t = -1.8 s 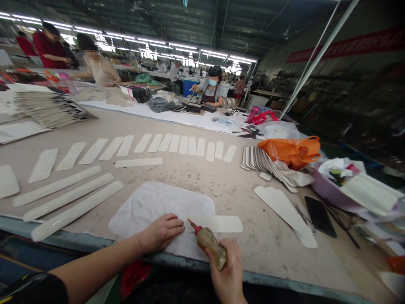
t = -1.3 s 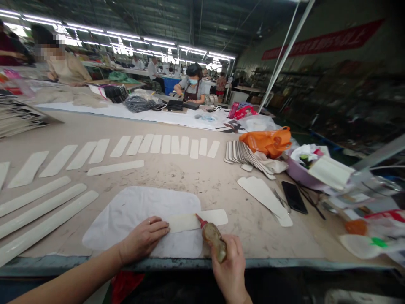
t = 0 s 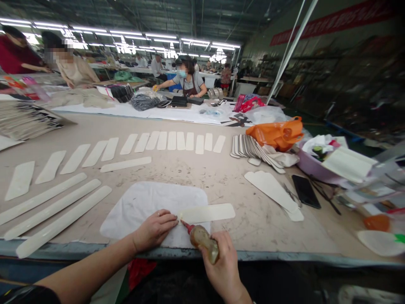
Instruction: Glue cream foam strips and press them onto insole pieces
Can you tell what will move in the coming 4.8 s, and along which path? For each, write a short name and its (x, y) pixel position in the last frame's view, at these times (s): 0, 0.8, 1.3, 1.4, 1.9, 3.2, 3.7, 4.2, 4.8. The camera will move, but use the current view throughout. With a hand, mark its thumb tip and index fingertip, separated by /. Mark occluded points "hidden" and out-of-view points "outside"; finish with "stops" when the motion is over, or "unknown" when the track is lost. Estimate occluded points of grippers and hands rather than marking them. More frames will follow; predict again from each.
glue squeeze bottle with red nozzle: (202, 240) (239, 235) (243, 233) (250, 233) (255, 238) hidden hidden (266, 240) (301, 257)
cream foam strip: (204, 214) (204, 213) (204, 213) (204, 213) (204, 212) (135, 172) (130, 172) hidden hidden
left hand: (169, 227)/(180, 223) (170, 227)/(180, 224) (170, 228)/(179, 223) (170, 228)/(179, 223) (171, 228)/(180, 223) (107, 180)/(109, 183) (104, 180)/(106, 183) (161, 165)/(163, 164) (251, 179)/(248, 181)
right hand: (206, 244)/(209, 240) (239, 240)/(246, 236) (244, 239)/(251, 234) (250, 237)/(258, 233) (254, 242)/(264, 239) unknown

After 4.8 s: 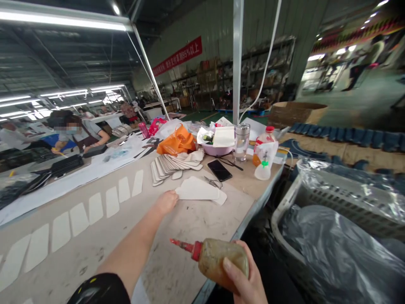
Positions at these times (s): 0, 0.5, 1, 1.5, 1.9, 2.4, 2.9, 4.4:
glue squeeze bottle with red nozzle: (220, 260) (220, 259) (192, 286) outside outside (185, 283) outside outside
cream foam strip: (197, 191) (195, 191) (146, 300) (143, 303) (138, 302) outside outside outside
left hand: (177, 199)/(177, 202) (170, 204)/(169, 206) outside outside outside outside outside outside
right hand: (228, 260)/(232, 245) (227, 261)/(232, 245) (193, 292)/(205, 266) outside outside (188, 289)/(192, 278) outside outside

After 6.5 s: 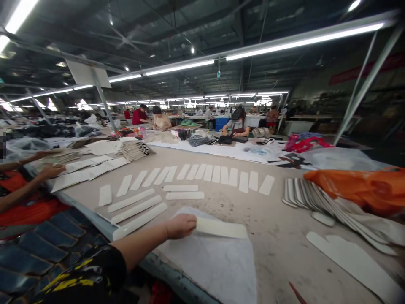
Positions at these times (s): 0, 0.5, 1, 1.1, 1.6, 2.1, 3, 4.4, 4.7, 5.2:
cream foam strip: (220, 228) (191, 204) (197, 205) stops
cream foam strip: hidden hidden (361, 264) (361, 264) (380, 274) (389, 276) (279, 282) stops
left hand: (192, 230)/(194, 230) (171, 208)/(172, 210) (192, 201)/(192, 201) (214, 205)/(213, 204) (315, 240)/(316, 241) (317, 239)/(311, 238) (227, 264)/(234, 267) (230, 268)/(235, 271) stops

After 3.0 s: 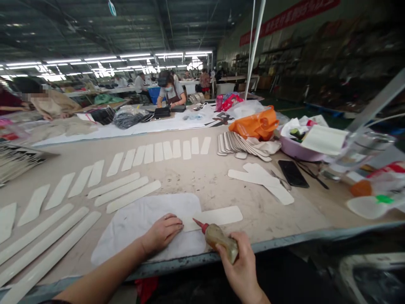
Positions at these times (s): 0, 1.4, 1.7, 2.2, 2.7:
glue squeeze bottle with red nozzle: (220, 241) (226, 237) (206, 240) (233, 246) (247, 242)
right hand: (222, 244)/(228, 238) (229, 241)/(236, 234) (209, 245)/(212, 237) (235, 248)/(241, 242) (247, 247)/(255, 241)

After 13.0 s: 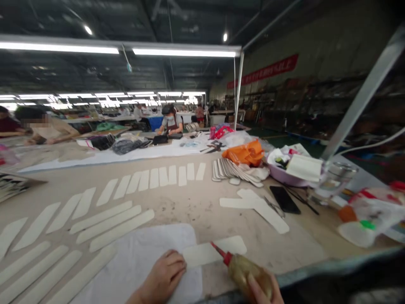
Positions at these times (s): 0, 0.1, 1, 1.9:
glue squeeze bottle with red nozzle: hidden hidden (212, 280) (255, 266)

